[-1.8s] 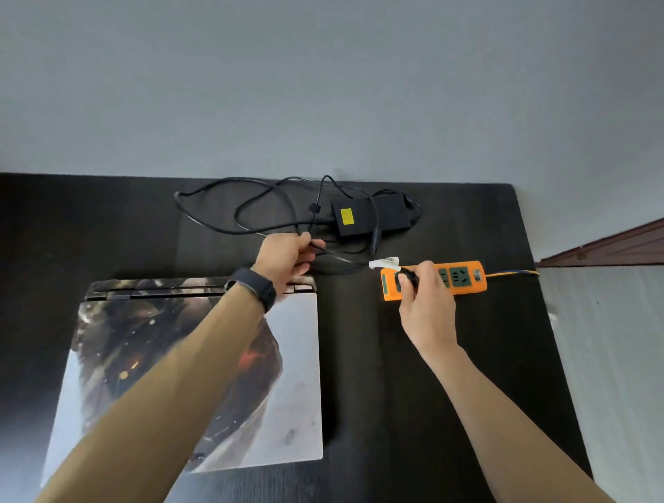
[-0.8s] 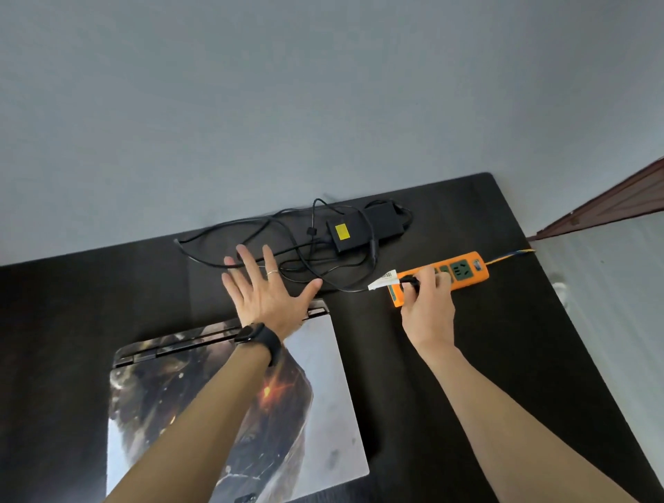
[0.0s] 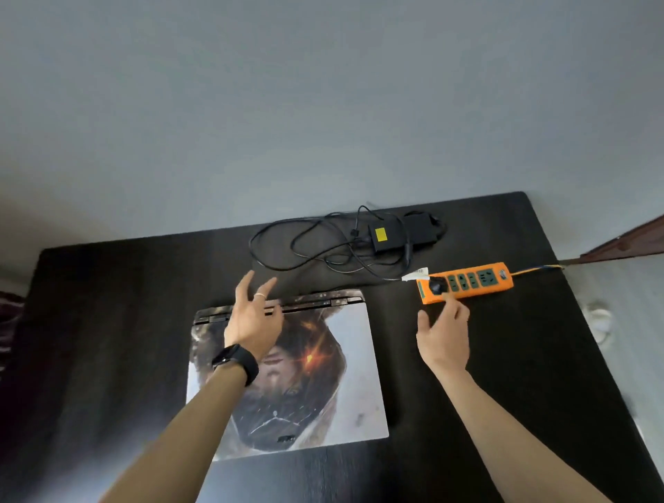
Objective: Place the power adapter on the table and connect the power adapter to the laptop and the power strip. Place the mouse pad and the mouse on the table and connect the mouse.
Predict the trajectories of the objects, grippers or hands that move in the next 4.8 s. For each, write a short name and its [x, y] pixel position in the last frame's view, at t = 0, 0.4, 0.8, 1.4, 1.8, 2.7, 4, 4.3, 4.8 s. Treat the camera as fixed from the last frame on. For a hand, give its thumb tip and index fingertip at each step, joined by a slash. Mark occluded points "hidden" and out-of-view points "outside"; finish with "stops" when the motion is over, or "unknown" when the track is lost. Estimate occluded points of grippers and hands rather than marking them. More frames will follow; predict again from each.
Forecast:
laptop with printed lid: [285, 368] [284, 369] [286, 369] [287, 366] [271, 355] stops
left hand: [279, 309]/[274, 281] [238, 422]/[195, 388] [233, 424]/[191, 390] outside/[210, 470] outside outside outside outside outside
right hand: [419, 313]/[442, 298] [358, 408]/[383, 394] [357, 408]/[381, 395] [361, 431]/[384, 404] outside outside outside outside outside

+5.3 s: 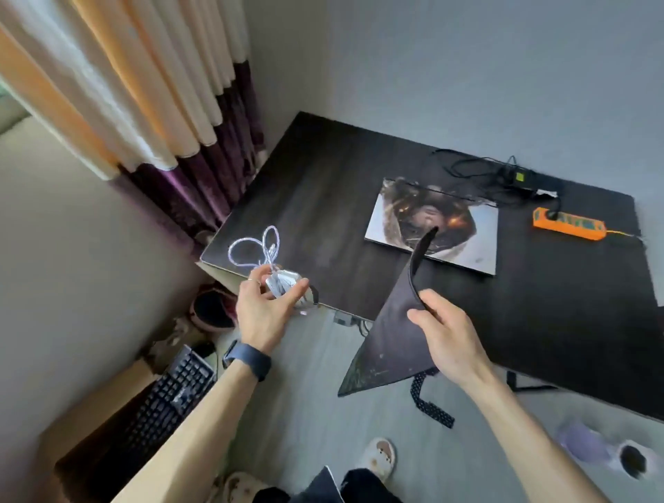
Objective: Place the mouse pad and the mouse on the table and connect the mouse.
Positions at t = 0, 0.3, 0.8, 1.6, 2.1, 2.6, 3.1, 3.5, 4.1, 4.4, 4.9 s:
black mouse pad with green pattern: [394, 332] [538, 319] [587, 284] [562, 335] [569, 332] [563, 335] stops
white wired mouse: [290, 288] [418, 276] [473, 259] [563, 298] [583, 294] [588, 300] [594, 341] [595, 358] [589, 344] [588, 347] [590, 353]
left hand: [308, 281]/[283, 268] [443, 269]/[413, 255] [503, 251]/[474, 237] [589, 290]/[561, 277] [609, 286]/[581, 273] [621, 287]/[582, 276] [585, 273]/[576, 283] [544, 335]/[525, 317] [517, 335]/[513, 325] [517, 322]/[515, 322] [598, 265]/[588, 266]
right hand: [412, 312]/[425, 325] [565, 297]/[579, 311] [654, 276]/[645, 265] [656, 364]/[648, 366] [584, 379]/[589, 342] [580, 358]/[581, 332] [613, 344]/[601, 334] [611, 350]/[608, 351] [595, 347]/[614, 353] [591, 348]/[611, 353] [592, 265]/[581, 269]

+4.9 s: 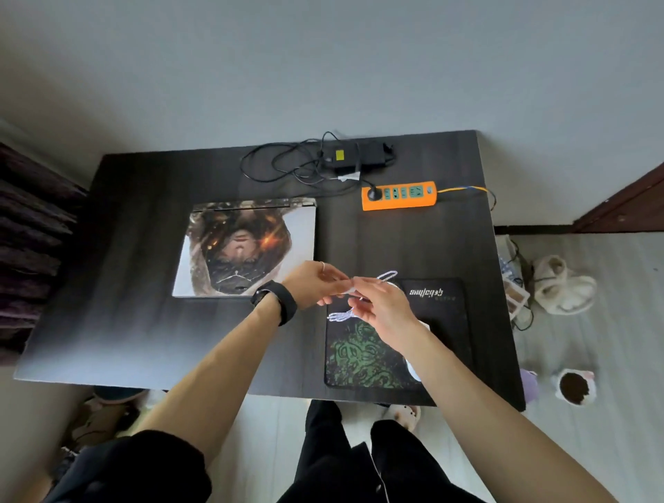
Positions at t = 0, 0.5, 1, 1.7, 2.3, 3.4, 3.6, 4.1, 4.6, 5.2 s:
left hand: [350, 285]/[346, 285] [324, 250]/[325, 242] [309, 262]/[306, 240] [312, 260]/[307, 239] [316, 277]/[304, 236] [318, 254]/[299, 229] [316, 257]/[300, 229] [313, 252]/[301, 224] [308, 251]/[298, 230] [308, 252]/[297, 230]
right hand: [353, 280]/[349, 285] [389, 193]/[387, 195] [361, 259]/[354, 261] [355, 247]/[349, 251] [340, 241]/[338, 250] [336, 243]/[333, 248] [336, 243]/[333, 247] [331, 245]/[331, 253] stops

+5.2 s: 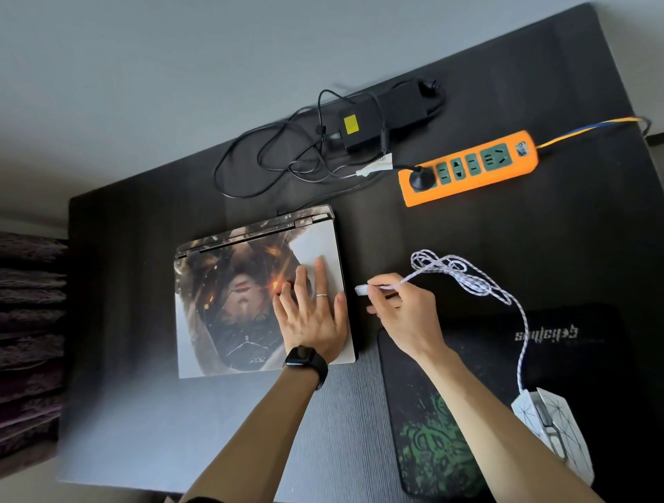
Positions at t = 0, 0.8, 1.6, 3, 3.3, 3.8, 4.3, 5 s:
left hand: [338, 295]/[314, 263] [340, 296]/[316, 264] [391, 297]/[376, 296] [333, 297]/[310, 265] [334, 296]/[310, 265] [470, 261]/[418, 261] [487, 266]/[473, 232] [455, 408]/[430, 345]
right hand: [372, 288]/[368, 289] [370, 292]/[373, 287] [387, 299]/[380, 300] [365, 281]/[362, 294] [361, 284]/[366, 316] [525, 313]/[551, 303] [523, 338]/[546, 320] [509, 437]/[561, 406]

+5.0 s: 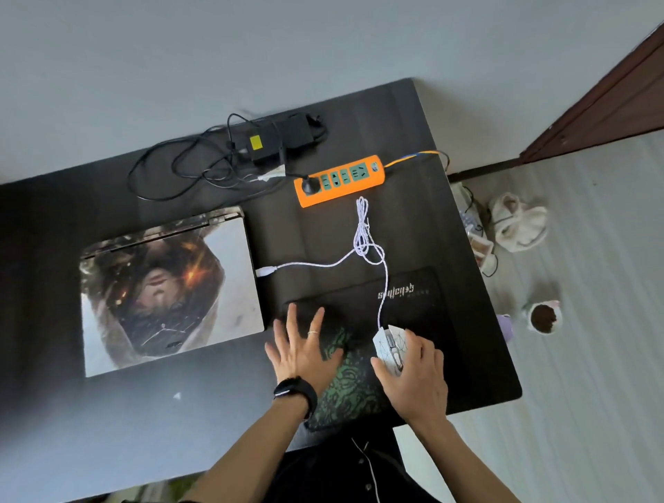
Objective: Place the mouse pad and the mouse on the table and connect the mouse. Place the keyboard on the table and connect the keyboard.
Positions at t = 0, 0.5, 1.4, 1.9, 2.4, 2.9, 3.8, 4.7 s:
white wired mouse: [394, 353] [375, 345] [379, 350] stops
left hand: [340, 352]/[321, 308] [330, 364]/[311, 311] outside outside outside outside outside outside
right hand: [374, 363]/[405, 337] [349, 359]/[385, 333] outside outside outside outside outside outside

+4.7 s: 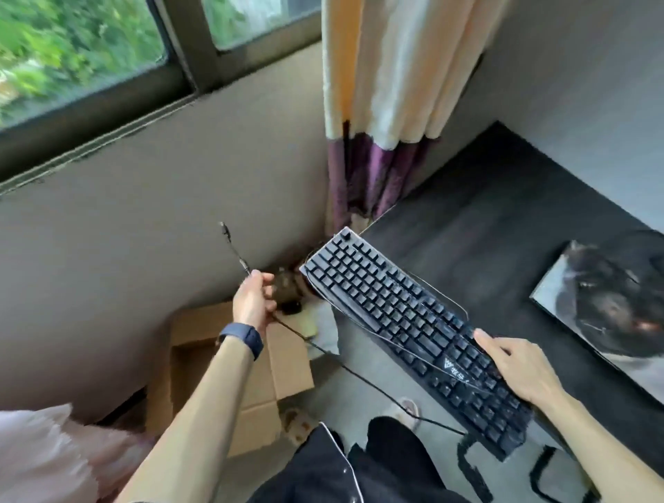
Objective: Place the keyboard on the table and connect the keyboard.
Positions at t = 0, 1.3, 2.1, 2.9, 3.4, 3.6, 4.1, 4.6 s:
black wired keyboard: [417, 340] [518, 354] [525, 351] [537, 351] [527, 347] [536, 349] [543, 345] [547, 345]
left hand: [257, 274]/[272, 282] [482, 324]/[486, 320] [455, 304]/[444, 309] [493, 228]/[479, 233] [485, 201]/[485, 207] [514, 169]/[502, 174] [544, 181]/[544, 185] [508, 230]/[494, 232]
right hand: [475, 333]/[513, 361] [598, 389]/[600, 387] [556, 454]/[554, 451] [506, 305]/[518, 301] [491, 307]/[503, 291] [489, 305]/[495, 291] [531, 276]/[534, 271] [497, 363]/[504, 304]

